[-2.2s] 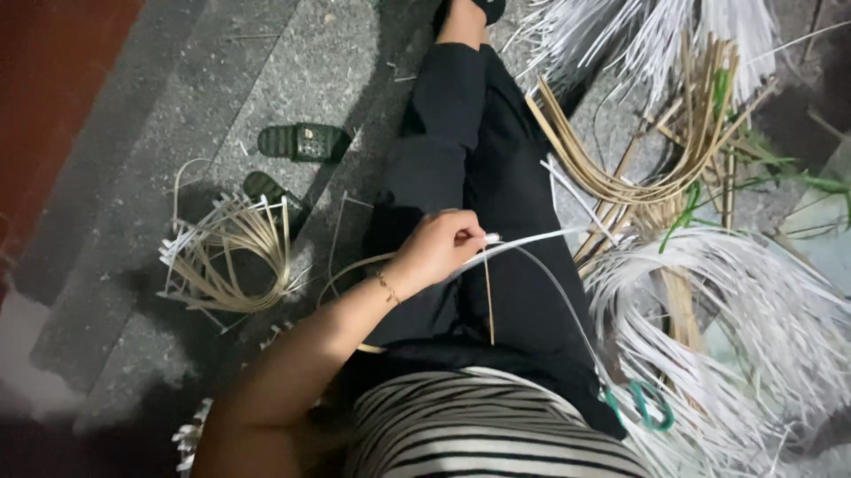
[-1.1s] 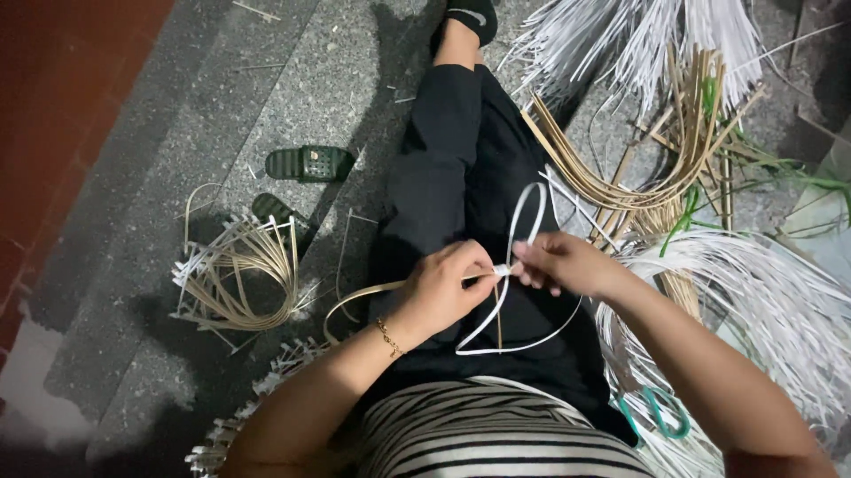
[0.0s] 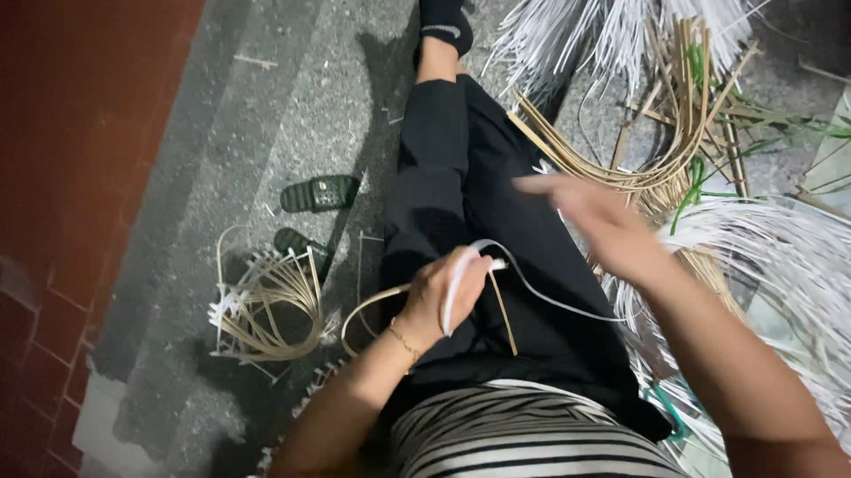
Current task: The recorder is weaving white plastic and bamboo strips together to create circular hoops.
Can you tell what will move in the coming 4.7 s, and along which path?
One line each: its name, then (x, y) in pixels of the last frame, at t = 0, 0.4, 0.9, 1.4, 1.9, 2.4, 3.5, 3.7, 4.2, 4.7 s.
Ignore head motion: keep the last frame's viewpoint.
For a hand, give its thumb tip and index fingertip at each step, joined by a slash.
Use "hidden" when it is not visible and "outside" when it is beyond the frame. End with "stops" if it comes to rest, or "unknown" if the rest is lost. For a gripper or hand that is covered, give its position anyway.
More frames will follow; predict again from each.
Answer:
bent bamboo strip hoop: (391, 292) (391, 293) (397, 296) (480, 265) (507, 284) (489, 248) (462, 281) (492, 296) (481, 274) (492, 285)
white plastic strip: (499, 247) (466, 240) (504, 214) (564, 209) (481, 248) (541, 246) (443, 275) (448, 309) (473, 299) (471, 246)
left hand: (481, 271)/(485, 259) (480, 273)/(485, 265) (484, 275)/(489, 264) (449, 234)/(451, 234) (461, 259)/(469, 258) (451, 263)/(448, 249) (441, 280)/(435, 276) (442, 284)/(440, 278) (449, 273)/(444, 271) (447, 288)/(446, 284)
right hand: (570, 213)/(539, 216) (511, 248)/(512, 290) (494, 228)/(487, 249) (717, 264)/(701, 244) (499, 262)/(478, 226) (464, 303)/(459, 294) (487, 305)/(490, 302) (455, 343)/(452, 347) (512, 334)/(502, 335) (497, 234)/(489, 243)

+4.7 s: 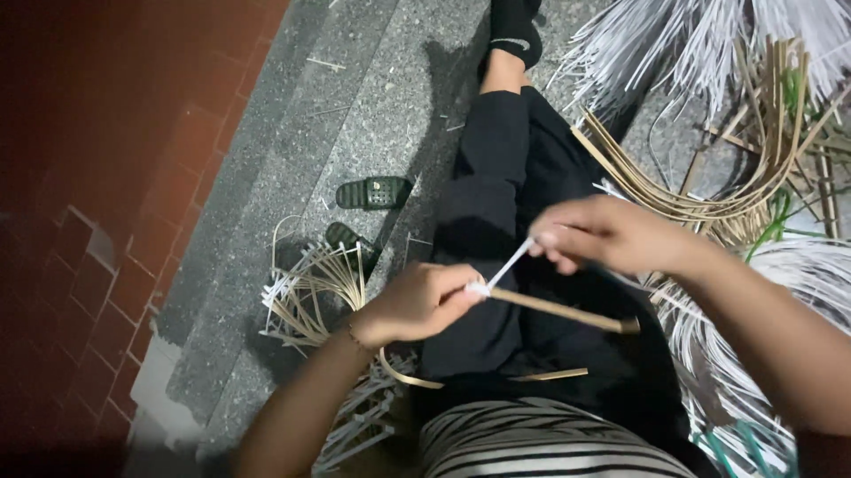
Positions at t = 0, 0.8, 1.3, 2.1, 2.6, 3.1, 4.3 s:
bent bamboo strip hoop: (529, 303) (522, 284) (459, 225) (534, 300) (524, 288) (520, 295) (525, 323)
white plastic strip: (512, 262) (491, 308) (549, 285) (500, 324) (508, 309) (504, 318) (486, 312)
left hand: (483, 301)/(483, 296) (477, 277)/(480, 270) (429, 240)/(418, 246) (493, 292)/(485, 291) (493, 289)/(483, 288) (487, 289)/(474, 292) (488, 314)/(474, 316)
right hand: (539, 253)/(531, 260) (522, 366)/(508, 355) (734, 375)/(716, 350) (515, 364)/(511, 367) (534, 349)/(527, 351) (539, 356)/(519, 354) (501, 336)/(496, 336)

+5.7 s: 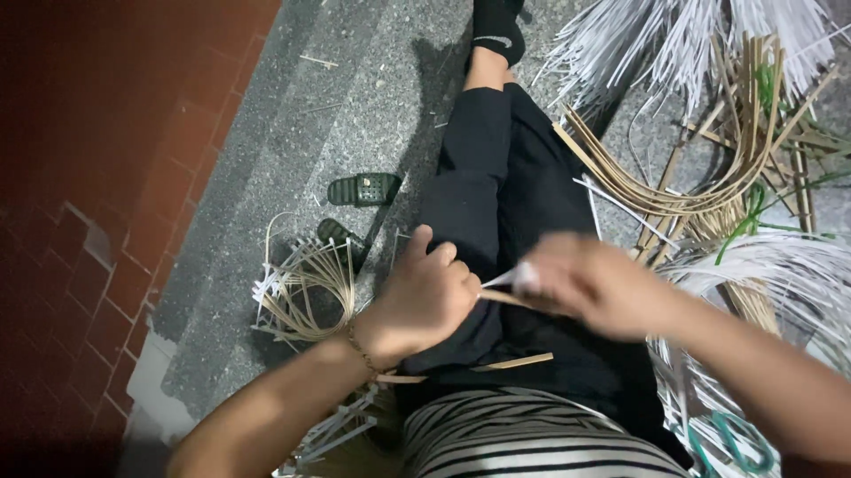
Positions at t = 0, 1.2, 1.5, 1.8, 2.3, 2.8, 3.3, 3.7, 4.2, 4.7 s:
bent bamboo strip hoop: (503, 297) (522, 332) (521, 335) (511, 306) (522, 317) (534, 371) (521, 331) (523, 345) (515, 330) (500, 318)
white plastic strip: (503, 279) (500, 287) (492, 330) (498, 326) (496, 343) (511, 326) (504, 295) (506, 297) (505, 311) (522, 328)
left hand: (477, 304)/(463, 304) (486, 325)/(470, 319) (488, 323)/(474, 322) (485, 309)/(466, 314) (490, 316)/(472, 317) (496, 355)/(479, 351) (486, 330)/(472, 325) (494, 339)/(482, 333) (489, 333)/(474, 327) (490, 326)/(477, 322)
right hand: (529, 304)/(521, 303) (519, 285)/(517, 286) (513, 349)/(499, 345) (526, 354)/(514, 358) (516, 365)/(505, 364) (517, 327)/(526, 344) (526, 296)/(524, 304) (525, 285)/(523, 295) (534, 312)/(524, 318) (533, 342)/(522, 346)

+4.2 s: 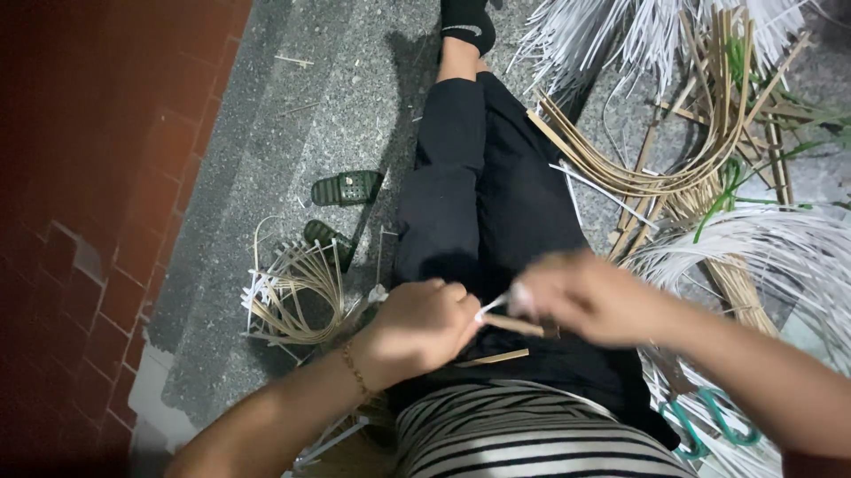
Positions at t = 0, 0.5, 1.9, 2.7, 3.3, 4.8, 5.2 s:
bent bamboo strip hoop: (505, 323) (490, 311) (508, 322) (504, 313) (507, 340) (493, 323) (492, 314)
white plastic strip: (495, 304) (513, 320) (492, 350) (494, 343) (501, 303) (374, 303) (369, 296)
left hand: (480, 327)/(465, 322) (480, 320)/(467, 317) (484, 325)/(474, 323) (485, 319)/(474, 317) (491, 342)/(483, 335) (493, 337)/(477, 332) (490, 326)/(473, 323)
right hand: (524, 303)/(516, 309) (523, 334)/(513, 339) (511, 384)/(496, 393) (516, 380)/(503, 388) (509, 314)/(501, 323) (517, 345)/(515, 353) (519, 343)/(511, 348)

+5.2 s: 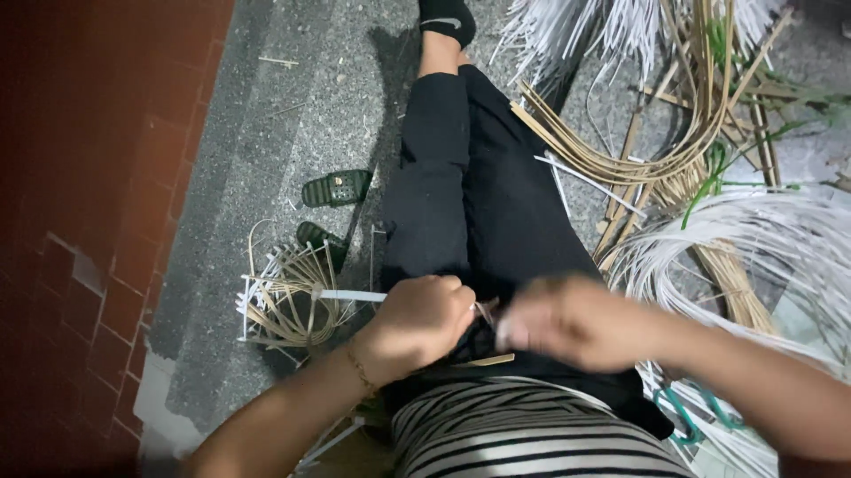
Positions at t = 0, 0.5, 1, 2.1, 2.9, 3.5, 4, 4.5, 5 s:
bent bamboo strip hoop: (484, 308) (379, 282) (356, 249) (371, 320) (370, 281) (372, 286) (376, 290) stops
white plastic strip: (359, 296) (496, 318) (494, 189) (421, 227) (475, 271) (472, 235) (465, 277) (473, 298) (482, 310)
left hand: (482, 320)/(465, 317) (482, 292)/(474, 292) (457, 241)/(458, 238) (471, 265)/(468, 248) (483, 266)/(483, 260) (467, 276)/(470, 269) (460, 276)/(463, 266) (470, 271)/(473, 264) (472, 278)/(478, 269)
right hand: (511, 336)/(503, 341) (522, 353)/(518, 361) (494, 245)/(484, 222) (470, 280)/(465, 282) (466, 239)/(469, 239) (461, 213)/(477, 233) (476, 290)/(477, 284) (504, 310)/(481, 265) (513, 288)/(501, 266)

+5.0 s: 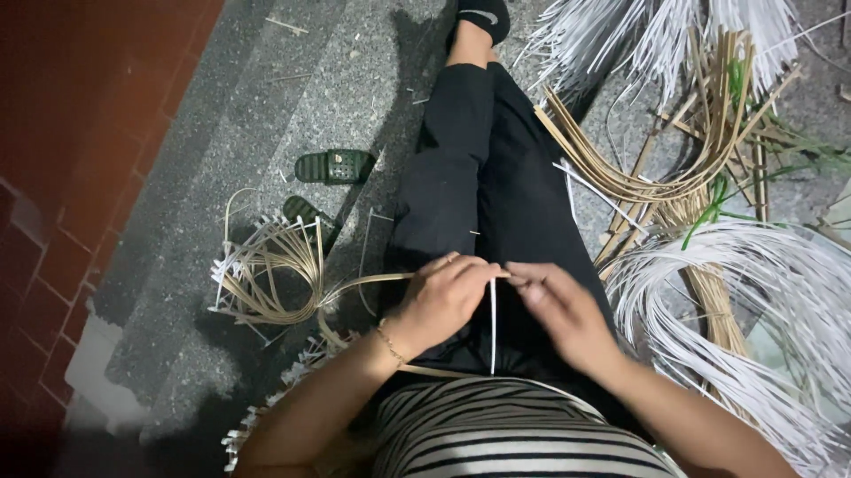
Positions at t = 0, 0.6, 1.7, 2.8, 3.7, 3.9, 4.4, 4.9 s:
bent bamboo strip hoop: (391, 276) (397, 274) (397, 276) (386, 301) (388, 294) (387, 299) (381, 298) (502, 324)
white plastic strip: (493, 312) (506, 288) (501, 289) (500, 305) (504, 294) (503, 296) (499, 307) (498, 314)
left hand: (486, 279)/(495, 271) (497, 271)/(497, 263) (500, 275)/(501, 271) (504, 302)/(500, 296) (504, 299)/(494, 290) (497, 294)/(494, 288) (493, 277)/(506, 268) (484, 287)/(496, 280)
right hand: (522, 294)/(510, 271) (534, 313)/(520, 303) (519, 290)/(513, 271) (513, 283)/(507, 293) (522, 292)/(513, 282) (524, 293)/(507, 277) (505, 286)/(500, 285) (500, 298)/(499, 297)

